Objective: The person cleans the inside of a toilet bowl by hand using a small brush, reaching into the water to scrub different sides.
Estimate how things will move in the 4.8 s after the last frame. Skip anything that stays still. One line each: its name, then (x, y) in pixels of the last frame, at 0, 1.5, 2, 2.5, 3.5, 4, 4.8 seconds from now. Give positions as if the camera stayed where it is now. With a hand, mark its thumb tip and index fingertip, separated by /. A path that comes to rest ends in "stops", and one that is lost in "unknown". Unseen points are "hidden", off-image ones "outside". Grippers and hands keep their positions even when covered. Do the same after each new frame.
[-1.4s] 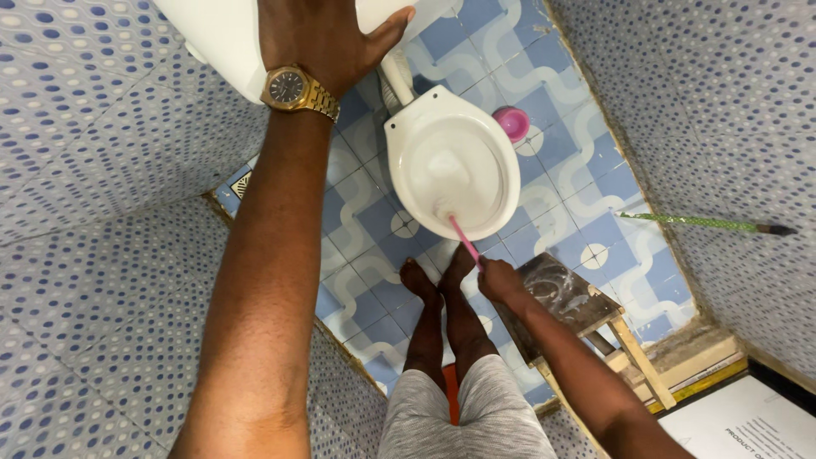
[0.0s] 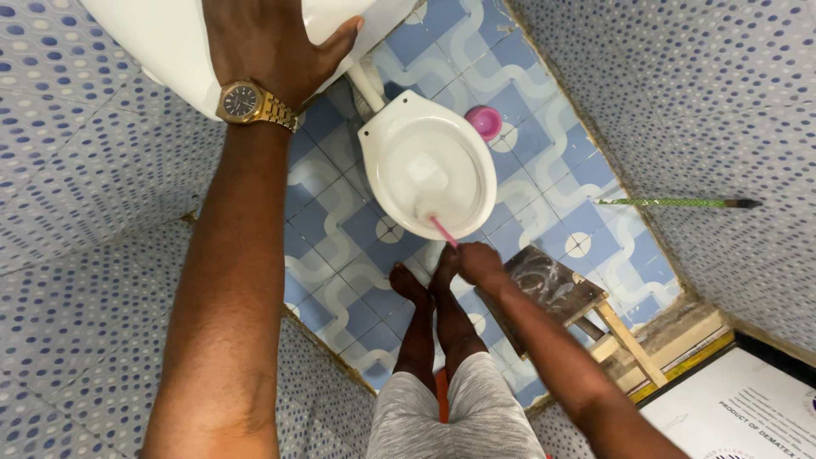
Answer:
pink toilet brush: (442, 231) (482, 198) (481, 208) (483, 193) (410, 187) (440, 161) (472, 196)
right hand: (459, 260)/(460, 257) (512, 208)/(512, 210) (510, 221)/(513, 223) (508, 219)/(509, 222) (425, 205)/(424, 201) (458, 179)/(458, 171) (480, 225)/(476, 225)

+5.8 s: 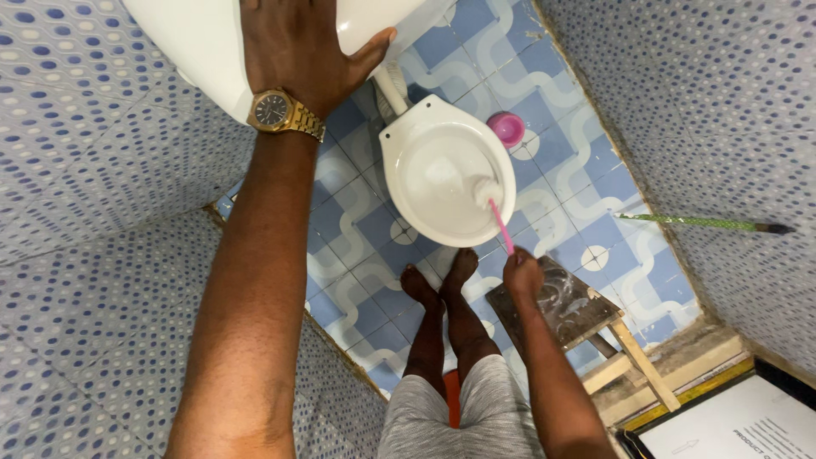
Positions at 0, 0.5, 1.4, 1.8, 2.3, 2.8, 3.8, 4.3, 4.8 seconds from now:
pink toilet brush: (500, 222) (463, 250) (433, 173) (435, 226) (454, 233) (442, 212) (432, 212) (461, 220) (446, 227)
right hand: (513, 254)/(515, 246) (473, 277)/(471, 273) (439, 197)/(434, 199) (453, 257)/(451, 247) (468, 264)/(470, 258) (453, 245)/(454, 239) (443, 243)/(444, 236) (472, 250)/(472, 245) (463, 261)/(462, 252)

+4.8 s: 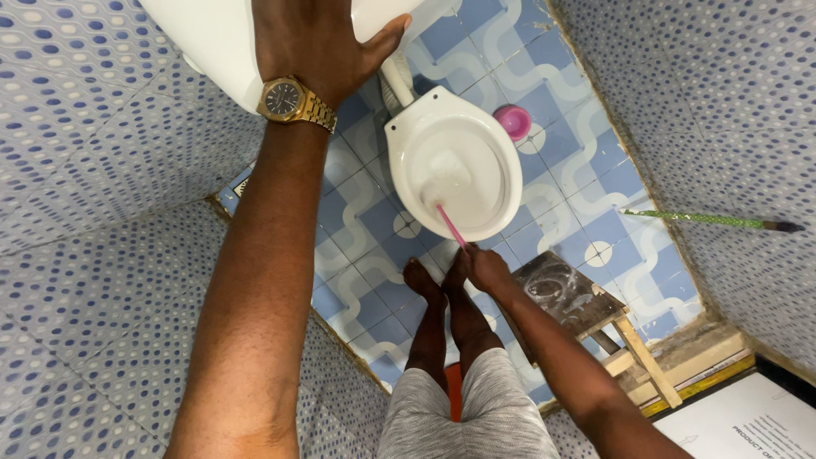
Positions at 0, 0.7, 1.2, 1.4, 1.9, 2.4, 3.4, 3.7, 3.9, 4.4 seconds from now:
pink toilet brush: (450, 223) (467, 228) (442, 212) (439, 207) (485, 219) (446, 210) (459, 230) (492, 227) (501, 203) (459, 230)
right hand: (467, 258)/(465, 249) (483, 258)/(484, 252) (458, 246)/(458, 234) (452, 242)/(452, 230) (516, 252)/(505, 239) (456, 248)/(455, 237) (474, 262)/(475, 254) (518, 257)/(514, 252) (529, 239)/(524, 232) (477, 260)/(475, 254)

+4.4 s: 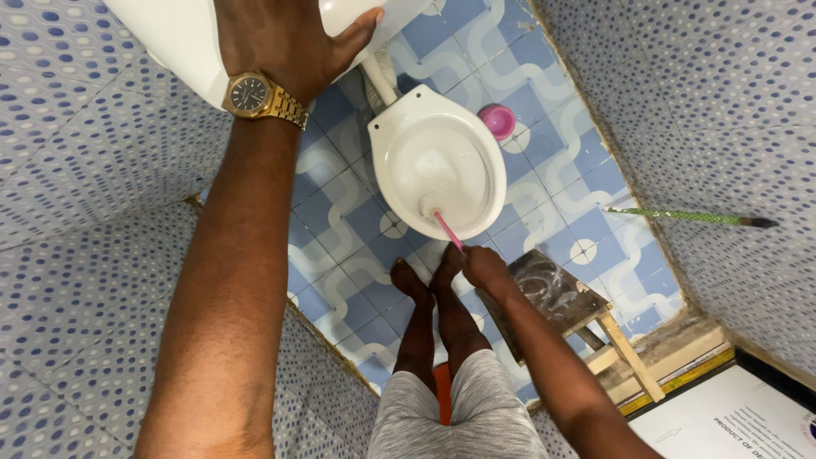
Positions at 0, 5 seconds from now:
pink toilet brush: (446, 228) (454, 164)
left hand: (369, 14)/outside (371, 1)/(307, 14)
right hand: (464, 258)/(462, 252) (473, 184)/(475, 179)

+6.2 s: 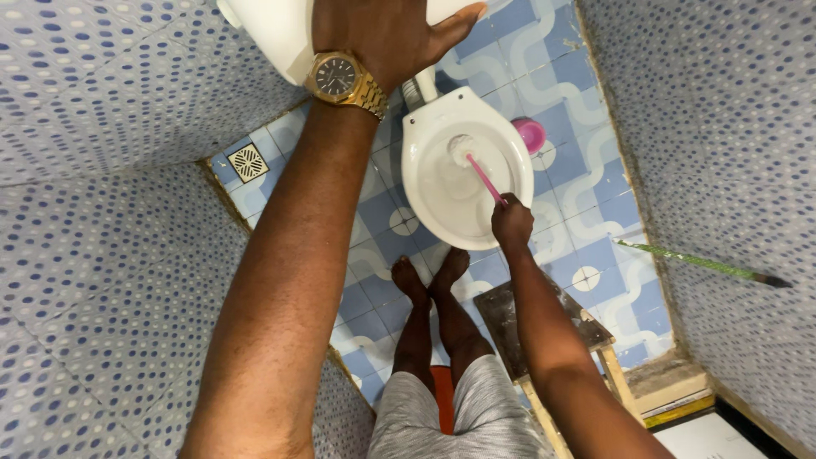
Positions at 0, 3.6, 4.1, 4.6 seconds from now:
pink toilet brush: (483, 176) (536, 174) (527, 193) (521, 221)
left hand: (481, 6)/(402, 9) (461, 20)/outside (452, 26)/outside (455, 17)/outside
right hand: (500, 202)/(502, 197) (588, 193)/(581, 182) (571, 218)/(566, 205) (558, 252)/(551, 245)

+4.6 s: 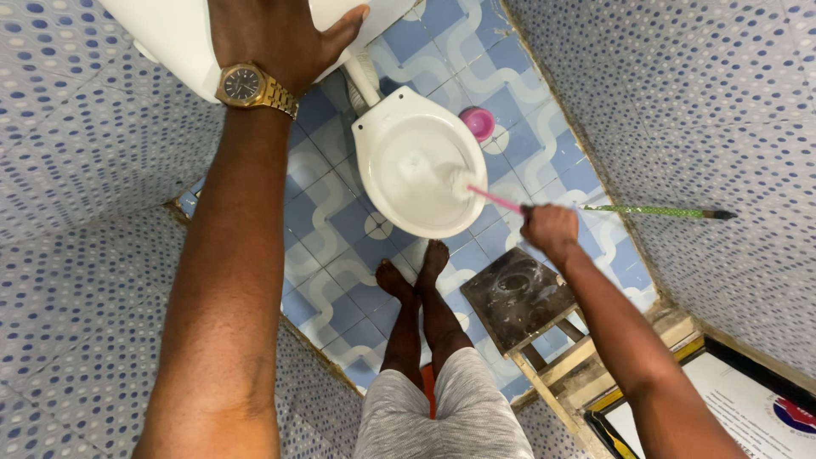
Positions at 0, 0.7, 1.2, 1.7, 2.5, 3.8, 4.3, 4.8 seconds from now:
pink toilet brush: (490, 196) (485, 224) (439, 242) (438, 245) (436, 237) (417, 230) (392, 188) (423, 235)
left hand: (355, 10)/outside (351, 14)/(292, 21) unknown
right hand: (530, 219)/(523, 214) (519, 256)/(519, 250) (461, 288)/(459, 273) (458, 289)/(457, 273) (461, 277)/(456, 261) (431, 269)/(430, 256) (393, 225)/(399, 220) (430, 280)/(435, 270)

